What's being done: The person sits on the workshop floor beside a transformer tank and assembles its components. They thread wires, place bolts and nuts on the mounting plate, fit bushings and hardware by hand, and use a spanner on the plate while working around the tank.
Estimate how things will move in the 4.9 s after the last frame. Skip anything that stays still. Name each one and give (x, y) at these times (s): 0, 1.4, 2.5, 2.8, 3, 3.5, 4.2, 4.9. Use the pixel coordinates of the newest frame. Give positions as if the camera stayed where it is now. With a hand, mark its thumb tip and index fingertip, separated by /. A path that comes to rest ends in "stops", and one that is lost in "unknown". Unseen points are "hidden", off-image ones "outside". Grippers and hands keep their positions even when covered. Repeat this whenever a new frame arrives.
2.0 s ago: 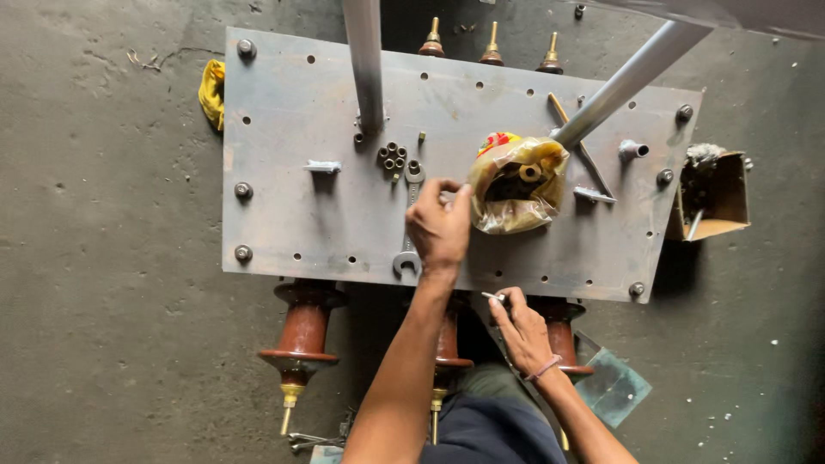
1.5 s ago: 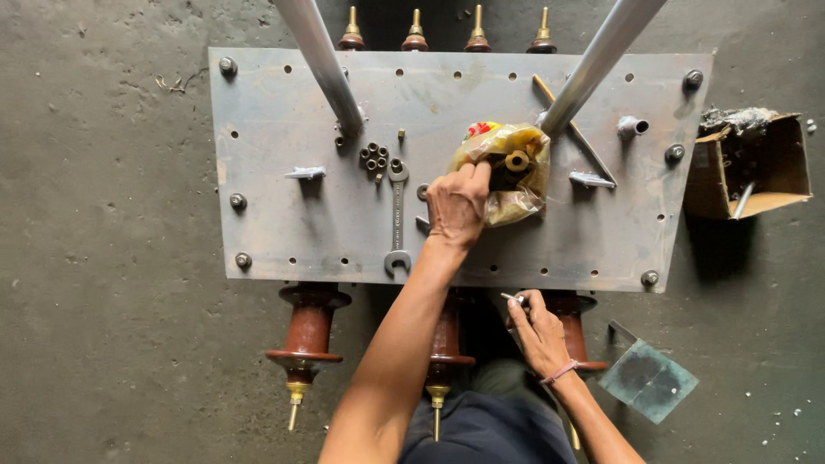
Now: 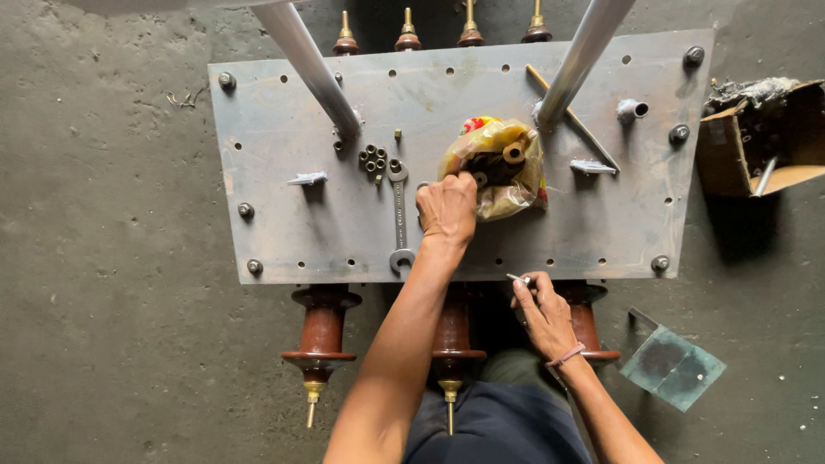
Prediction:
steel bolt: (518, 278) (395, 255) hidden hidden hidden hidden hidden hidden
left hand: (462, 187)/(463, 191) (387, 257)/(390, 255) (410, 284)/(412, 275) (433, 266)/(428, 263) (447, 249)/(423, 238) (435, 264)/(418, 245) (412, 264)/(394, 249) (397, 259)/(382, 241)
right hand: (519, 283)/(523, 284) (412, 251)/(415, 241) (347, 211)/(355, 198) (355, 220)/(361, 206) (350, 224)/(358, 212) (336, 231)/(348, 224) stops

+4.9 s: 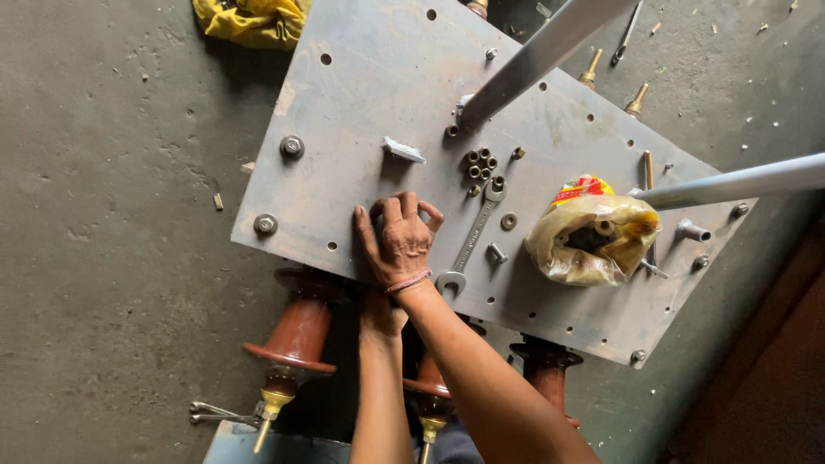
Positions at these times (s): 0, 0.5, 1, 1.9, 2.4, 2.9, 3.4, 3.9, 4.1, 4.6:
small hex nut: (474, 189) (474, 189) (474, 189) (474, 189) (442, 191) (525, 284) hidden hidden hidden hidden
left hand: (392, 261)/(373, 232) (388, 266)/(373, 236) (403, 261)/(385, 231) (450, 215)/(445, 205) (449, 195)/(443, 194) (520, 283)/(514, 274) (530, 224)/(530, 216) (534, 251)/(531, 239) (519, 257)/(515, 251) (501, 262)/(499, 254)
right hand: (359, 211)/(376, 210) (357, 210)/(374, 210) (355, 209)/(372, 208) (514, 143)/(529, 141) (506, 316)/(517, 317) (540, 224)/(572, 214) (545, 217)/(567, 213) (577, 225)/(581, 220) (575, 224)/(579, 214) (588, 243)/(607, 233)

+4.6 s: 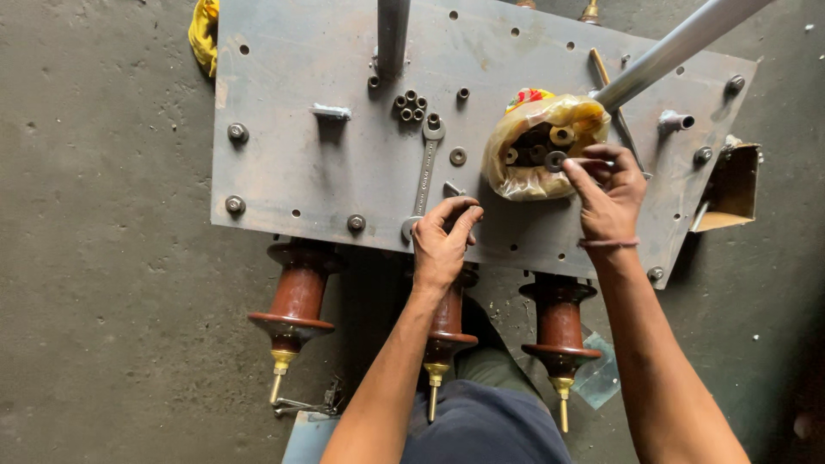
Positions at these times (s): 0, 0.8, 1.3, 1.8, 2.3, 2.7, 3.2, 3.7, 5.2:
steel bolt: (454, 189) (454, 189) (454, 189) (547, 264) (523, 254) hidden hidden hidden hidden
flat steel washer: (556, 161) (508, 245) (511, 245) (515, 245) (515, 245) hidden hidden hidden hidden
left hand: (476, 209)/(476, 203) (469, 272)/(471, 265) (451, 280)/(458, 273) (511, 260)/(503, 267) (506, 247)/(501, 252) (507, 238)/(511, 247) (503, 234)/(512, 248) (504, 232)/(511, 254) (486, 241)/(495, 222)
right hand: (569, 173)/(588, 157) (500, 265)/(505, 254) (455, 205)/(466, 185) (550, 266)/(560, 257) (520, 252)/(530, 246) (516, 243)/(531, 235) (511, 233)/(538, 228) (536, 184)/(568, 173) (495, 193)/(501, 182)

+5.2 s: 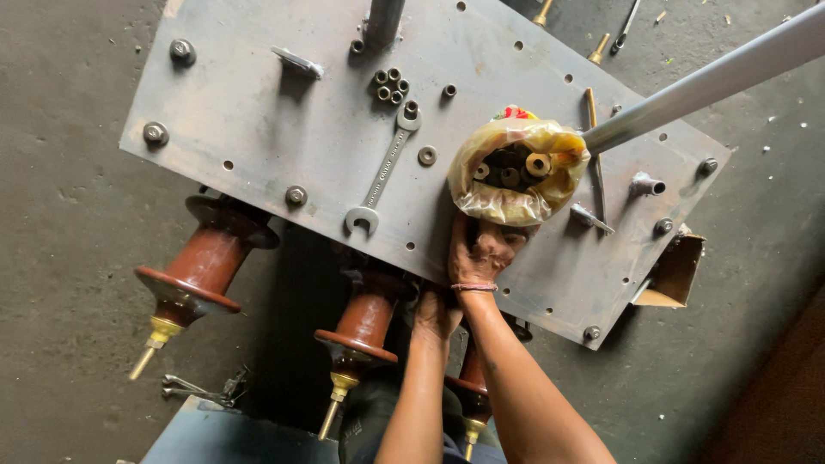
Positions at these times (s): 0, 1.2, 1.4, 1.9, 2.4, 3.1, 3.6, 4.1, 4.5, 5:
left hand: (440, 261)/(454, 245) (443, 261)/(458, 244) (442, 258)/(457, 244) (435, 262)/(455, 246) (457, 271)/(459, 250) (448, 258)/(460, 242) (455, 279)/(464, 263) (474, 193)/(476, 185) (460, 175)/(465, 161) (444, 188)/(447, 174)
right hand: (461, 213)/(470, 204) (464, 214)/(472, 202) (464, 214)/(472, 205) (463, 215)/(470, 203) (465, 217)/(472, 206) (467, 212)/(475, 204) (461, 212)/(473, 200) (492, 164)/(514, 144) (485, 161)/(497, 138) (473, 149)/(477, 141)

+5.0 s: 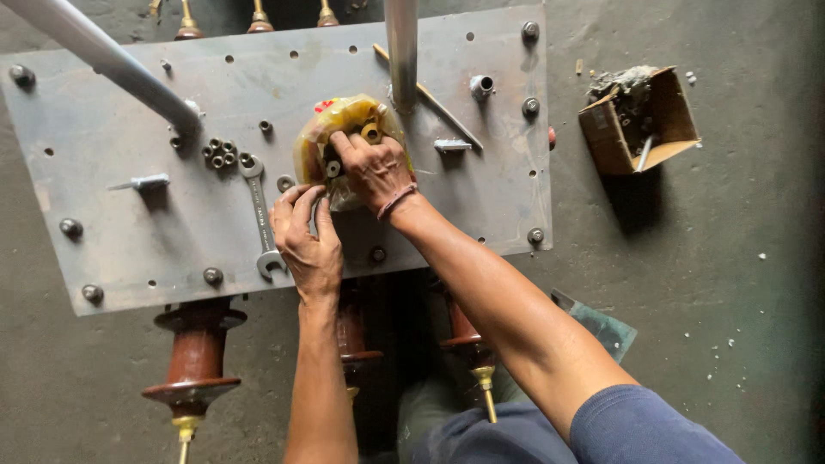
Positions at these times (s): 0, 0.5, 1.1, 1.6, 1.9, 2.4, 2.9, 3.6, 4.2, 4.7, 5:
dark round washer: hidden (384, 140) (448, 217) (457, 203) (488, 173) hidden hidden hidden hidden hidden hidden
left hand: (324, 201)/(319, 189) (392, 297)/(389, 286) (444, 227)/(436, 219) (392, 177)/(382, 162) (480, 188)/(482, 168) (507, 98)/(508, 91) (367, 101)/(364, 119) (393, 174)/(407, 198) (421, 173)/(431, 183) (451, 109)/(452, 111) (400, 86)/(396, 80)
right hand: (344, 151)/(339, 144) (395, 139)/(401, 123) (464, 217)/(464, 202) (468, 205)/(468, 190) (504, 173)/(503, 157) (623, 79)/(618, 75) (588, 26)/(585, 29) (408, 120)/(412, 127) (411, 143)/(386, 157) (404, 116)/(383, 122) (342, 51)/(327, 62)

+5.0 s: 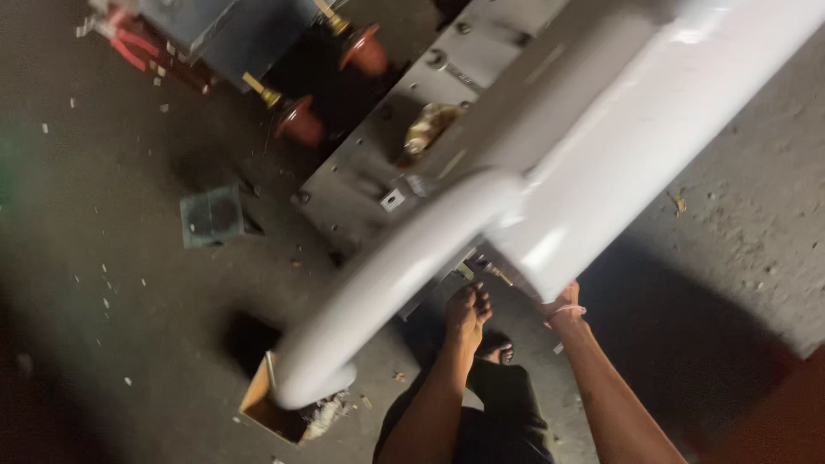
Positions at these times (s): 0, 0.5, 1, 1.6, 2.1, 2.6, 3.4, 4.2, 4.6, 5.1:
left hand: (473, 287)/(478, 288) (476, 231)/(482, 227) (476, 209)/(474, 201) (482, 206)/(485, 205) (479, 207)/(472, 201) (488, 195)/(476, 195) (483, 210)/(471, 211) (488, 208)/(478, 207) (485, 210)/(476, 212) (492, 212)/(474, 211)
right hand: (523, 275)/(528, 263) (454, 241)/(457, 231) (434, 237)/(422, 213) (439, 244)/(424, 214) (486, 206)/(493, 193) (479, 169)/(482, 161) (482, 180)/(485, 165) (482, 185)/(484, 179) (478, 188)/(481, 175) (478, 187)/(476, 169)

